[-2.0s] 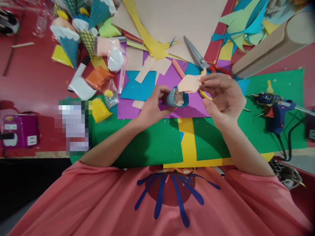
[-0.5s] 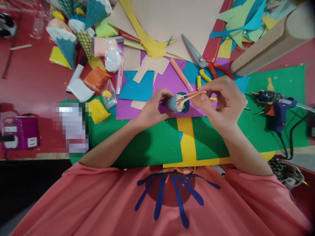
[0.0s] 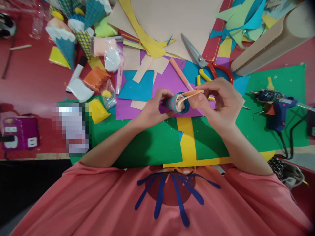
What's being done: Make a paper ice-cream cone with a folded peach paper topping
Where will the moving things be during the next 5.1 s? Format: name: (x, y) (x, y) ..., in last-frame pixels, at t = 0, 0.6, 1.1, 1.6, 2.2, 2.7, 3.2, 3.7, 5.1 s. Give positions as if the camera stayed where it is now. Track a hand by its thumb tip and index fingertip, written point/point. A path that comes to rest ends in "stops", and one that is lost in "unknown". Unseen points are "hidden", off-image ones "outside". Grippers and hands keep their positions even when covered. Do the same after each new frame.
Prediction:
folded peach paper topping: (190, 97) (187, 99) (186, 99) (185, 101) (182, 106) (182, 106) (183, 107) (181, 107) (181, 101)
left hand: (175, 112)/(172, 97) (174, 111)/(170, 96) (173, 112)/(170, 96) (172, 111)/(170, 95) (175, 114)/(173, 97) (175, 113)/(175, 95) (173, 114)/(177, 97) (176, 114)/(174, 98) (180, 117)/(177, 97)
right hand: (198, 94)/(194, 91) (193, 98)/(190, 95) (190, 98)/(188, 92) (189, 100)/(186, 98) (187, 100)/(187, 102) (186, 101)/(185, 103) (180, 108)/(181, 104) (178, 110)/(178, 108) (180, 109)/(176, 110)

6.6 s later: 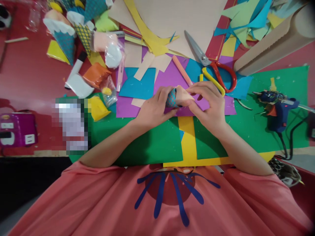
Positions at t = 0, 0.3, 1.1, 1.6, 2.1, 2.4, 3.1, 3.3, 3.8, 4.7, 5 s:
teal crosshatched paper cone: (171, 98) (173, 101) (174, 104) (173, 106) (174, 106) (174, 106) (171, 99) (171, 98) (173, 97) (170, 99) (170, 100)
folded peach paper topping: (184, 96) (185, 96) (187, 101) (189, 103) (190, 106) (191, 105) (185, 92) stops
left hand: (179, 111)/(174, 89) (180, 113)/(176, 91) (180, 115)/(178, 96) (182, 117)/(180, 96) (183, 116)/(182, 98) (184, 116)/(182, 98) (174, 107)/(171, 89) (169, 104)/(169, 87) (167, 101)/(171, 88) (176, 109)/(173, 88) (178, 111)/(176, 91)
right hand: (186, 100)/(184, 96) (188, 98)/(184, 95) (186, 98)/(186, 99) (187, 98)/(182, 97) (188, 101)/(181, 102) (188, 101)/(183, 105) (189, 97)/(187, 109) (189, 93)/(185, 106) (181, 95)/(188, 104) (186, 102)/(186, 108) (186, 102)/(185, 108)

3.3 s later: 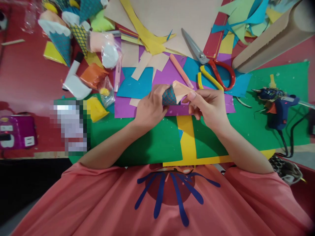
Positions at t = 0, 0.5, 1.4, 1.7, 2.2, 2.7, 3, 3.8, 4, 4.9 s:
teal crosshatched paper cone: (169, 97) (171, 96) (167, 98) (168, 99) (168, 100) (169, 100) (170, 101) (174, 112) (174, 111) (174, 101)
folded peach paper topping: (181, 90) (182, 91) (182, 89) (183, 89) (182, 90) (182, 90) (183, 89) (191, 104) (191, 103) (185, 89)
left hand: (167, 104)/(167, 87) (165, 100)/(168, 87) (175, 108)/(171, 87) (177, 110)/(174, 90) (176, 110)/(175, 91) (176, 111)/(175, 92) (177, 111)/(177, 97) (180, 115)/(178, 119) (179, 114)/(177, 118) (179, 108)/(178, 102)
right hand: (185, 91)/(183, 105) (179, 94)/(186, 103) (183, 100)/(183, 107) (183, 101)/(183, 107) (183, 102)/(186, 109) (182, 103)/(187, 109) (201, 87)/(198, 93) (184, 100)/(183, 104) (184, 102)/(184, 107) (191, 93)/(192, 97)

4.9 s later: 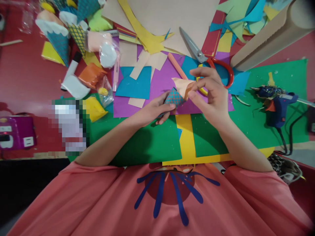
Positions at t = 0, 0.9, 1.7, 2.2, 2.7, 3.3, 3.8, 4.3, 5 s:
teal crosshatched paper cone: (172, 100) (172, 99) (168, 92) (170, 94) (171, 97) (171, 98) (170, 97) (170, 96) (168, 94)
left hand: (177, 107)/(177, 100) (179, 107)/(176, 93) (170, 101)/(167, 83) (172, 105)/(168, 85) (175, 106)/(175, 90) (176, 106)/(172, 89) (177, 106)/(175, 90) (176, 105)/(175, 92) (175, 103)/(169, 84)
right hand: (189, 92)/(190, 95) (182, 99)/(184, 101) (181, 95)/(181, 98) (183, 92)/(183, 96) (184, 95)/(183, 98) (183, 95)/(182, 99) (183, 96)/(184, 100) (180, 101)/(185, 102) (191, 89)/(192, 92)

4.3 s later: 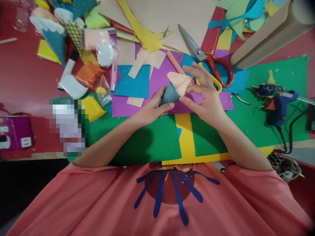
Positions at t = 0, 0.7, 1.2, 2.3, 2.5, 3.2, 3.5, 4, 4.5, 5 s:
teal crosshatched paper cone: (169, 95) (167, 93) (167, 89) (170, 94) (170, 94) (172, 96) (170, 95) (167, 90) (165, 89) (170, 91)
left hand: (175, 104)/(174, 91) (174, 102)/(168, 82) (170, 99)/(165, 81) (174, 104)/(171, 86) (175, 104)/(172, 86) (178, 104)/(174, 95) (175, 103)/(173, 92) (171, 100)/(168, 82) (171, 101)/(165, 81) (173, 104)/(170, 85)
right hand: (179, 99)/(184, 100) (191, 88)/(191, 90) (181, 95)/(182, 95) (184, 93)/(184, 98) (184, 93)/(185, 98) (183, 95)/(185, 100) (180, 99)/(186, 100) (179, 99)/(182, 95) (191, 86)/(191, 86) (188, 88)/(180, 93)

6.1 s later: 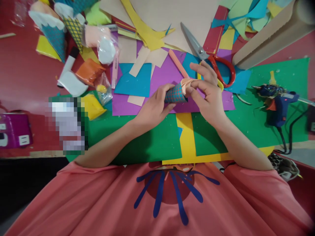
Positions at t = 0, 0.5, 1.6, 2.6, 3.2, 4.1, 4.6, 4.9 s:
teal crosshatched paper cone: (175, 94) (174, 95) (175, 96) (175, 95) (172, 93) (168, 91) (167, 89) (166, 89)
folded peach paper topping: (188, 85) (186, 84) (187, 86) (186, 85) (186, 82) (184, 82) (183, 81) (181, 80)
left hand: (175, 105)/(174, 87) (176, 103)/(177, 89) (179, 102)/(177, 94) (182, 100)/(176, 94) (175, 101)/(173, 86) unknown
right hand: (188, 88)/(184, 93) (188, 91)/(185, 94) (184, 93)/(187, 100) (184, 96)/(187, 99) (181, 99)/(187, 98) (193, 87)/(192, 85) (197, 84)/(193, 86) (196, 85)/(192, 94)

